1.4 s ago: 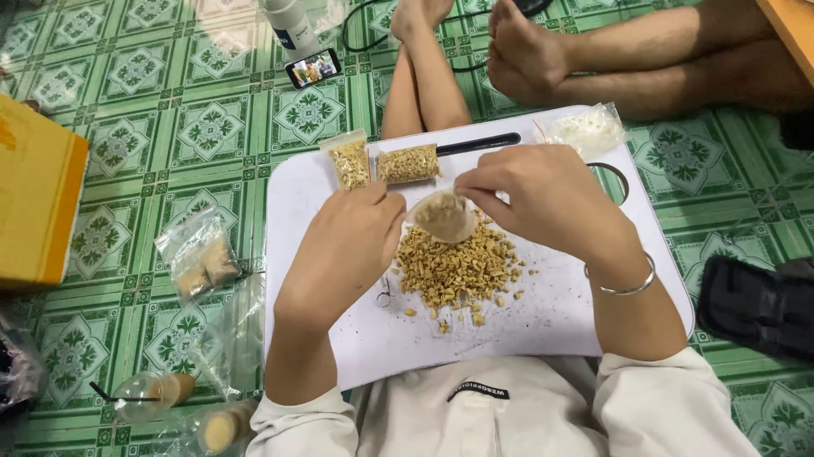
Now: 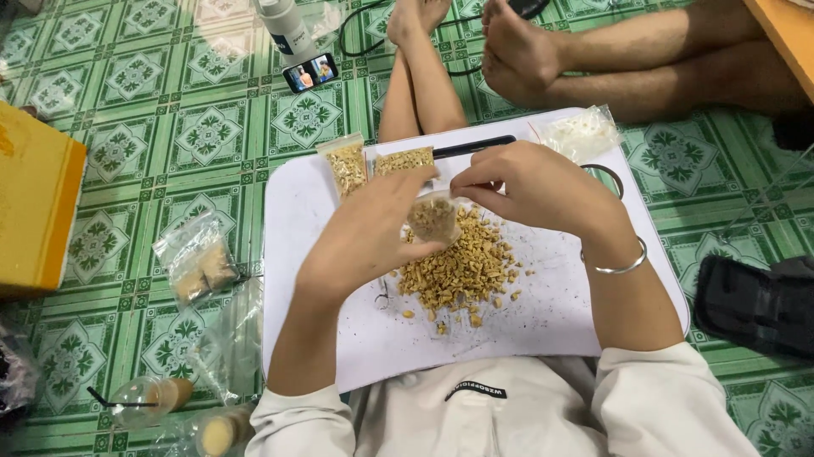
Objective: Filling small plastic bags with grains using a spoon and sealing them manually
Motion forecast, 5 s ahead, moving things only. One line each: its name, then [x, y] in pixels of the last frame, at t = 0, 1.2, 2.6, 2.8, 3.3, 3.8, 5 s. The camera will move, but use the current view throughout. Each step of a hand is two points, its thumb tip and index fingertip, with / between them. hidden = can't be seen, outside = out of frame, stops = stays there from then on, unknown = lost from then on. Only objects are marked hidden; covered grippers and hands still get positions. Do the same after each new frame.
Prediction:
small translucent plastic bag: [434, 220] [431, 224] [428, 226] [430, 227] [431, 223] [441, 216] [452, 218]
left hand: [436, 244]/[431, 172] [402, 206]/[401, 212] [400, 209]/[403, 212] [408, 210]/[412, 205] [409, 206]/[409, 209] [418, 203]/[411, 209] [283, 206]/[268, 174]
right hand: [466, 192]/[456, 194] [469, 197]/[459, 199] [461, 198]/[454, 203] [464, 200]/[456, 204] [463, 206]/[462, 209] [457, 223]/[424, 189] [460, 214]/[464, 205]

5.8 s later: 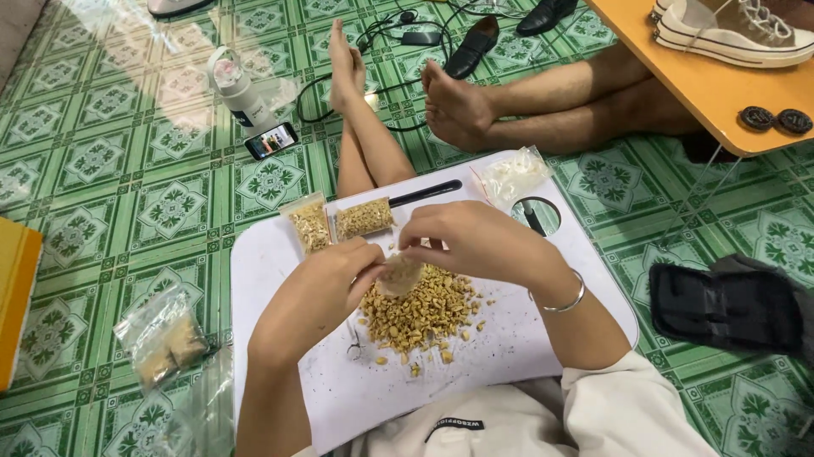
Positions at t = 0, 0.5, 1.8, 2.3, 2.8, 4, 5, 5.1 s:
left hand: [378, 265]/[381, 265] [376, 254]/[378, 252] [365, 259]/[374, 254] [371, 253]/[381, 245] [370, 251]/[374, 243] [372, 254]/[370, 251] [377, 258]/[380, 260] [377, 259]/[378, 262]
right hand: [415, 250]/[407, 250] [411, 247]/[401, 243] [399, 251]/[390, 244] [397, 247]/[392, 244] [407, 254]/[403, 251] [405, 249]/[404, 251] [428, 247]/[424, 251] [428, 249]/[426, 252]

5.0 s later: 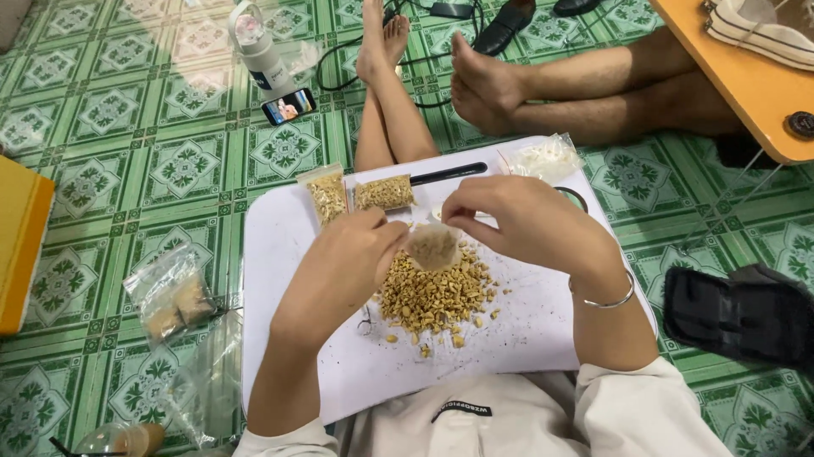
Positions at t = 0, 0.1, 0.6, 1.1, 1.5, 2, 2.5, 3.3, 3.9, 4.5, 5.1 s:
small translucent plastic bag: [432, 245] [425, 248] [426, 252] [421, 247] [424, 249] [428, 243] [428, 240] [417, 238] [412, 242] [410, 245] [408, 238]
left hand: [403, 234]/[404, 237] [402, 235]/[402, 239] [405, 237]/[406, 242] [405, 238]/[405, 226] [437, 294]/[453, 237] [444, 281]/[459, 236] [447, 276]/[452, 235] [432, 259]/[435, 240] [384, 229]/[395, 227] [379, 224]/[387, 224] [382, 231]/[386, 234]
right hand: [456, 227]/[451, 230] [456, 229]/[453, 232] [437, 245]/[429, 240] [436, 234]/[423, 233] [439, 237]/[427, 235] [439, 227]/[434, 229] [442, 223]/[439, 227] [430, 226]/[428, 226] [453, 220]/[442, 220] [446, 225]/[440, 220] [434, 226]/[436, 224]

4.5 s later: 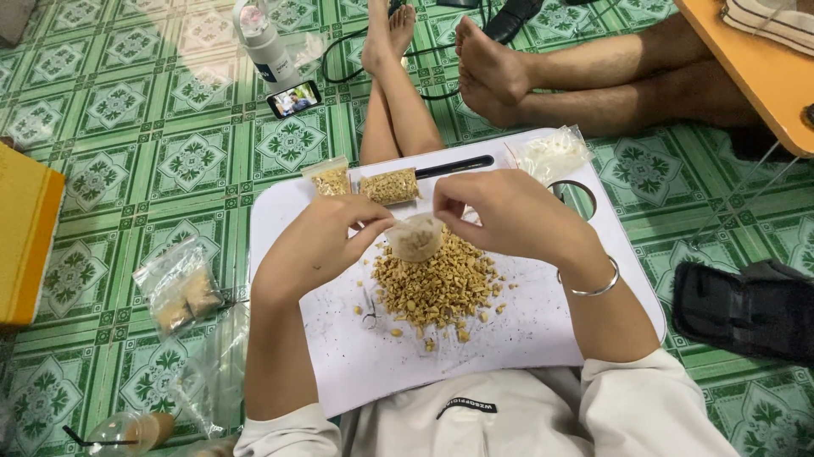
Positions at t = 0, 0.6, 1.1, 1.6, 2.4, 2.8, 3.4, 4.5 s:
small translucent plastic bag: [415, 237] [413, 231] [415, 230] [413, 230] [416, 207] [409, 198] [410, 202] [428, 228]
left hand: [383, 216]/[392, 217] [386, 224]/[390, 227] [384, 222]/[388, 224] [384, 223]/[390, 210] [390, 223]/[395, 202] [385, 214]/[395, 194] [382, 218]/[393, 184] [401, 205]/[402, 202]
right hand: [451, 218]/[445, 212] [438, 219]/[441, 217] [445, 211]/[444, 212] [445, 215]/[444, 214] [444, 207]/[443, 205] [445, 207]/[439, 210] [450, 206]/[444, 208] [451, 238]/[438, 176]

